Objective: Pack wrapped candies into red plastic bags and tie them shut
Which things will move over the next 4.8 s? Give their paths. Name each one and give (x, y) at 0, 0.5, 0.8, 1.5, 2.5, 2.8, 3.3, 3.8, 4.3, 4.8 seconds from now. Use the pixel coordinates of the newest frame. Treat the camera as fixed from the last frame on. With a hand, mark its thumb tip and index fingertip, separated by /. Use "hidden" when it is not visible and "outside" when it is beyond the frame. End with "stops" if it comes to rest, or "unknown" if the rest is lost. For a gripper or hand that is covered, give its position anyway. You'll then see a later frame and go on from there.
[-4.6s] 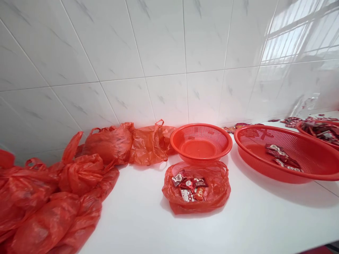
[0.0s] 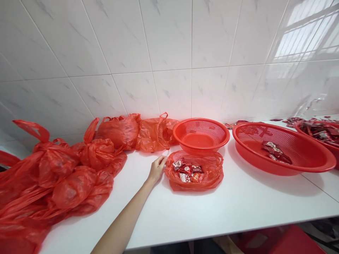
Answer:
red plastic bag of candies: (194, 171) (194, 171) (194, 171) (191, 174) (189, 176) (190, 175) (194, 171) (195, 172) (192, 172) (199, 185)
left hand: (168, 157)/(168, 162) (168, 159)/(171, 157) (166, 156)/(170, 155) (167, 156)/(171, 156) (169, 168)/(168, 157) (170, 166)/(169, 156) (173, 167)/(170, 153) (169, 174)/(172, 164) (160, 146)/(167, 144) (192, 150)/(195, 136)

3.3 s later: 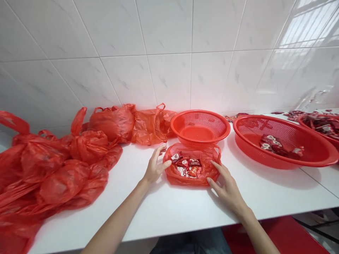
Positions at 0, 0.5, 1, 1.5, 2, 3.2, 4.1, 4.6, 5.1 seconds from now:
red plastic bag of candies: (192, 164) (192, 165) (190, 167) (198, 182) (199, 185) (200, 165) (197, 167) (195, 169) (191, 160)
left hand: (170, 160)/(167, 146) (166, 168)/(169, 158) (155, 140)/(163, 137) (190, 144)/(194, 129) (208, 133)/(203, 132) (180, 147)/(172, 134) (189, 142)/(185, 137) (182, 177)/(181, 174) (177, 153)/(175, 143)
right hand: (209, 176)/(209, 161) (217, 172)/(215, 159) (225, 157)/(222, 145) (209, 153)/(204, 140) (206, 155)/(213, 125) (219, 139)/(212, 143) (215, 141)/(212, 145) stops

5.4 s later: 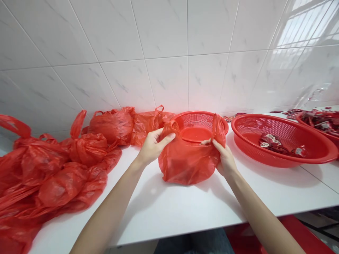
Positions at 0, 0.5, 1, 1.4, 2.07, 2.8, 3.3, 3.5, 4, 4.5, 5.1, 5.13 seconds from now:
red plastic bag of candies: (190, 159) (191, 160) (191, 170) (190, 175) (188, 168) (192, 163) (177, 150) (174, 153) (180, 160) (185, 162) (177, 172) (178, 173)
left hand: (177, 133)/(177, 135) (181, 131)/(184, 130) (191, 138)/(190, 132) (190, 154)/(182, 155) (189, 140)/(192, 144) (191, 139)/(191, 144) (170, 133)/(170, 133) (171, 129)/(170, 127) (185, 131)/(185, 128) (192, 137)/(194, 129) (172, 125)/(175, 116) (172, 124)/(174, 116)
right hand: (212, 140)/(209, 142) (203, 134)/(211, 143) (194, 151)/(195, 152) (200, 152)/(193, 150) (197, 147)/(198, 136) (217, 136)/(214, 134) (208, 139)/(206, 139) (208, 138)/(205, 138) (201, 142)/(199, 141) (187, 138)/(188, 127) (178, 166)/(183, 164) (179, 167)/(183, 165)

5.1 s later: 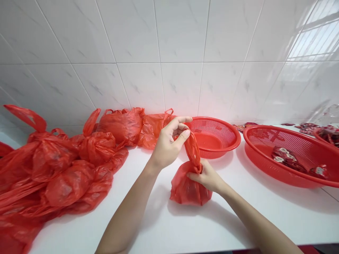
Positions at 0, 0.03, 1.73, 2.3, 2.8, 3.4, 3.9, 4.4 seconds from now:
red plastic bag of candies: (191, 182) (191, 183) (80, 137) stops
red plastic colander basket: (209, 137) (209, 137) (209, 137) (209, 137) (209, 132) outside (327, 132) (294, 143)
red colander basket with candies: (295, 157) (295, 157) (295, 157) (295, 157) (295, 157) (275, 160) (228, 150) (223, 150)
left hand: (191, 131)/(194, 122) (190, 131)/(193, 122) (100, 118)/(94, 117) (158, 131)/(159, 131) (230, 199)/(238, 203) (269, 152)/(269, 156) (195, 138)/(194, 139) (186, 142)/(187, 148)
right hand: (190, 174)/(195, 173) (190, 176)/(195, 174) (231, 206)/(229, 213) (229, 199)/(225, 206) (216, 137)/(218, 143) outside (329, 141)/(329, 144) (281, 146)/(285, 150)

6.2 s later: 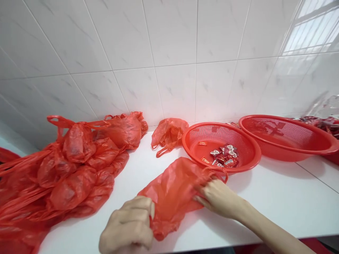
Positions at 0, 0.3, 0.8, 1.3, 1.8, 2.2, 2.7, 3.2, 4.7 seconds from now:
empty red plastic bag: (177, 194) (193, 201) (200, 198) (201, 197) (200, 195) (199, 199) (195, 185) (200, 179) (214, 191)
left hand: outside (160, 189)/(156, 202) (190, 192)/(189, 196) (168, 185)/(173, 187) (184, 191)/(184, 197) (169, 196)/(176, 194) (162, 188)/(176, 172) (177, 176)/(184, 166) (180, 182)/(185, 178)
right hand: (196, 195)/(199, 198) (216, 204)/(214, 201) (213, 206)/(203, 177) (228, 217)/(207, 189) (222, 215)/(200, 192) (228, 223)/(203, 190) (222, 195)/(206, 174) (221, 181)/(208, 175) (204, 151)/(197, 148)

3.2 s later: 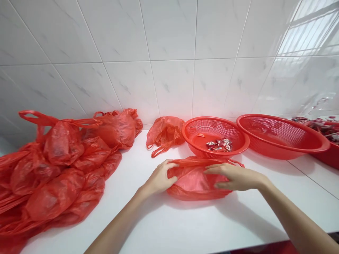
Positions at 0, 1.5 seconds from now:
empty red plastic bag: (197, 179) (211, 191)
left hand: (174, 177)/(181, 166) (177, 183)/(182, 178)
right hand: (219, 182)/(206, 176) (202, 150)/(194, 147)

